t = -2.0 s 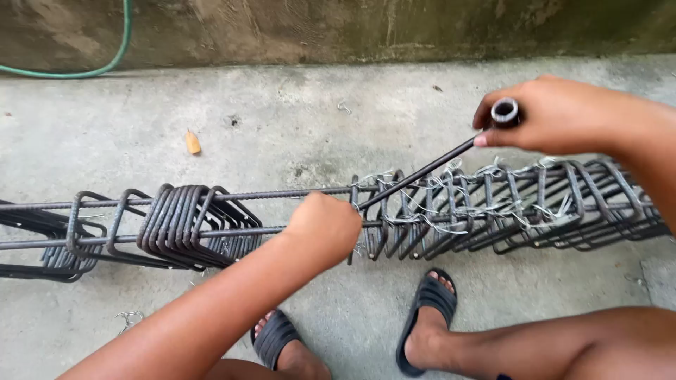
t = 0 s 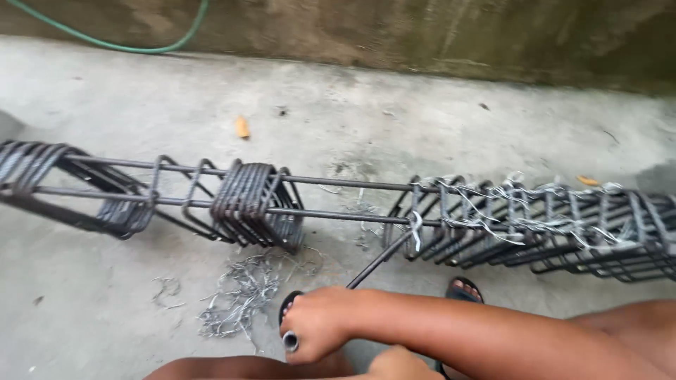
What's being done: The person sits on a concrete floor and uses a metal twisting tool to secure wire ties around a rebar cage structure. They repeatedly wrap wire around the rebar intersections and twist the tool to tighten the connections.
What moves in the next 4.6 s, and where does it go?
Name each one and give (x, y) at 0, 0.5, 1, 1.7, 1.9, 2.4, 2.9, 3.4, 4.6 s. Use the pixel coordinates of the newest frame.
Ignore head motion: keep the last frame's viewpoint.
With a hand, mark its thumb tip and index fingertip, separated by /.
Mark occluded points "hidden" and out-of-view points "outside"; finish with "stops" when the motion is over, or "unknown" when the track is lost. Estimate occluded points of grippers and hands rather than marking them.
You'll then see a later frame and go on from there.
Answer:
T-handled metal twisting tool: (357, 281) (375, 310) (392, 325) (442, 269) (433, 280) (405, 299) (380, 299) (308, 317) (463, 212)
twisted wire tie: (415, 227) (418, 236) (408, 240) (398, 245) (399, 240) (433, 234) (431, 243) (389, 245) hidden
left hand: (664, 189)/(628, 170) (406, 255)/(410, 253) (409, 252)/(405, 251) (393, 247)/(401, 194) (395, 244)/(397, 191) (364, 229)/(354, 204) (320, 237)/(310, 221) (319, 237)/(312, 215) (317, 235)/(313, 214)
right hand: (297, 354)/(308, 343) (326, 377)/(337, 374) outside (483, 310)/(484, 310) (452, 343)/(460, 326) (383, 375)/(371, 370) (317, 361)/(312, 355) (283, 358)/(267, 324) (399, 238)/(408, 219)

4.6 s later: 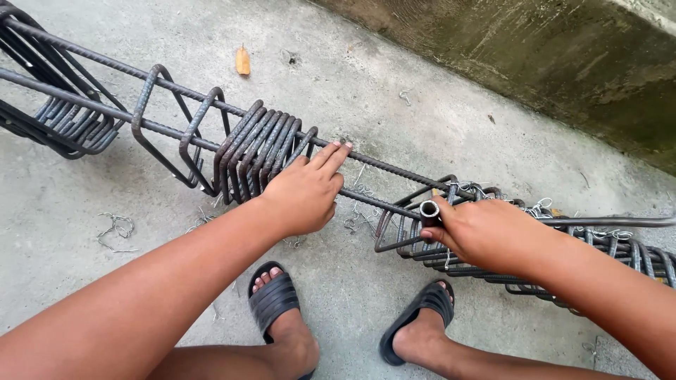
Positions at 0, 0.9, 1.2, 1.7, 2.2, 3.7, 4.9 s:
T-handled metal twisting tool: (507, 220) (511, 226) (515, 218) (474, 116) (467, 112) (506, 169) (481, 106)
left hand: (330, 205)/(328, 180) (328, 200)/(326, 181) (330, 201)/(328, 179) (391, 253)/(388, 227) (419, 253)/(407, 248) (424, 268)/(406, 228) (423, 268)/(411, 243)
right hand: (433, 229)/(440, 211) (443, 237)/(456, 228) (461, 224)/(473, 222) (482, 135)/(481, 127) (470, 131)/(461, 126) (471, 164)/(455, 153) (482, 136)/(473, 136)

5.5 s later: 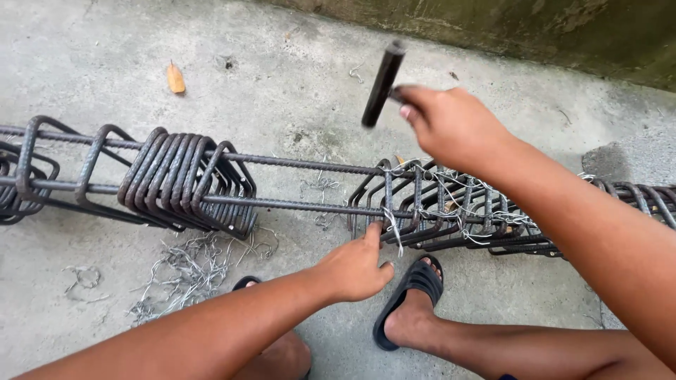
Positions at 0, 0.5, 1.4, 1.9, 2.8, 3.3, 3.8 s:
T-handled metal twisting tool: (395, 94) (411, 123) (494, 211) (536, 237) (507, 268) (521, 290) (475, 290)
left hand: (385, 266)/(373, 232) (377, 266)/(373, 232) (391, 263)/(374, 247) (389, 258)/(357, 258) (380, 245)/(359, 258) (380, 242)/(358, 253) (331, 294)/(320, 286)
right hand: (407, 121)/(395, 111) (426, 133)/(417, 127) (496, 236)/(491, 226) (541, 257)/(544, 252) (508, 286)/(496, 276) (490, 297)/(481, 285) (466, 306)/(438, 286)

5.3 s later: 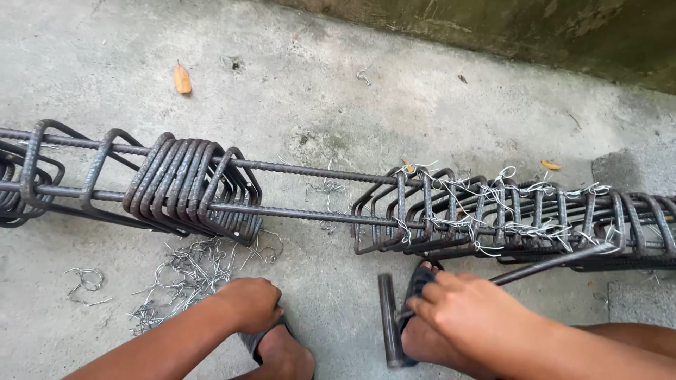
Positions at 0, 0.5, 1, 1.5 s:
T-handled metal twisting tool: (470, 290) (480, 281) (486, 145) (471, 102)
left hand: (276, 312)/(262, 309) (272, 311)/(259, 306) (275, 305)/(262, 301) (260, 308)/(253, 307)
right hand: (427, 324)/(419, 301) (433, 324)/(428, 281) (507, 168)/(484, 139) (486, 123)/(474, 112)

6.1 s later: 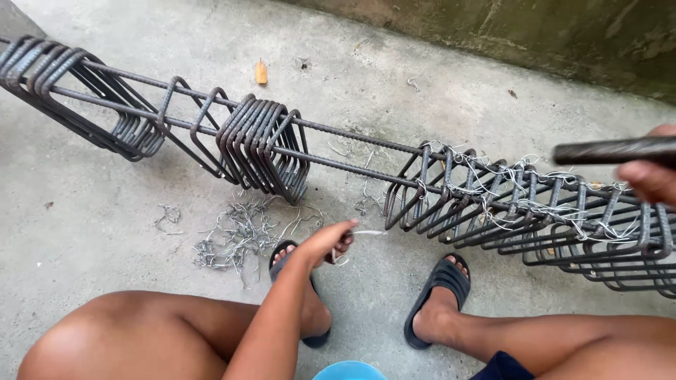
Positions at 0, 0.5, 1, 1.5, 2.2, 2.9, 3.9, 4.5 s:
T-handled metal twisting tool: (628, 152) (513, 208) (473, 203) (459, 198) (466, 202) (476, 213) (474, 227) (599, 178)
folded length of tie wire: (346, 239) (420, 236) (421, 196) (408, 187) (399, 183) (369, 174) (332, 106) (482, 182)
left hand: (354, 223)/(345, 244) (437, 177)/(418, 214) (418, 159)/(411, 197) (407, 152)/(404, 187) (402, 145)/(396, 186) (355, 137)/(350, 191) (303, 100)/(323, 159) (475, 170)/(480, 204)
right hand: (606, 174)/(617, 185) (506, 212)/(508, 247) (454, 223)/(473, 245) (441, 212)/(473, 243) (447, 210)/(473, 240) (448, 221)/(469, 254) (419, 238)/(441, 265) (533, 176)/(493, 154)

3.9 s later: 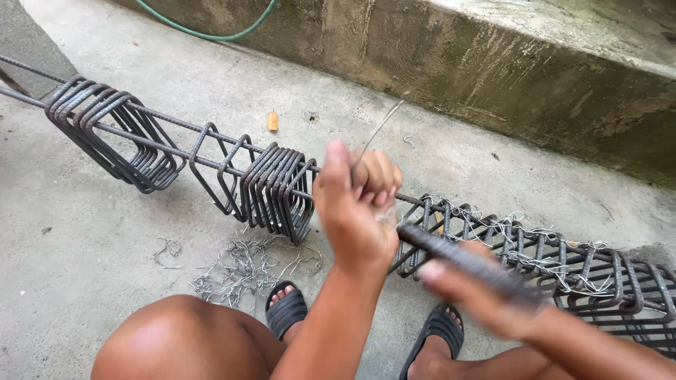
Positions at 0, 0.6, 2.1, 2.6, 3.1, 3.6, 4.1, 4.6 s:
T-handled metal twisting tool: (470, 266) (575, 227) (605, 227) (558, 255) (535, 313) (489, 317) (478, 346) (547, 337)
folded length of tie wire: (364, 153) (480, 225) (515, 248) (504, 284) (464, 260) (439, 257) (426, 262) (350, 316)
left hand: (342, 146)/(352, 196) (473, 214)/(479, 243) (497, 272)/(487, 322) (497, 306)/(477, 348) (457, 265)/(474, 294) (431, 252)/(446, 260) (427, 258)/(438, 271) (352, 319)/(358, 325)
right hand: (420, 274)/(440, 301) (520, 222)/(486, 202) (550, 208)/(528, 226) (511, 257)/(506, 281) (490, 314)/(474, 277) (461, 314)/(443, 265) (457, 370)/(481, 378) (502, 366)/(510, 368)

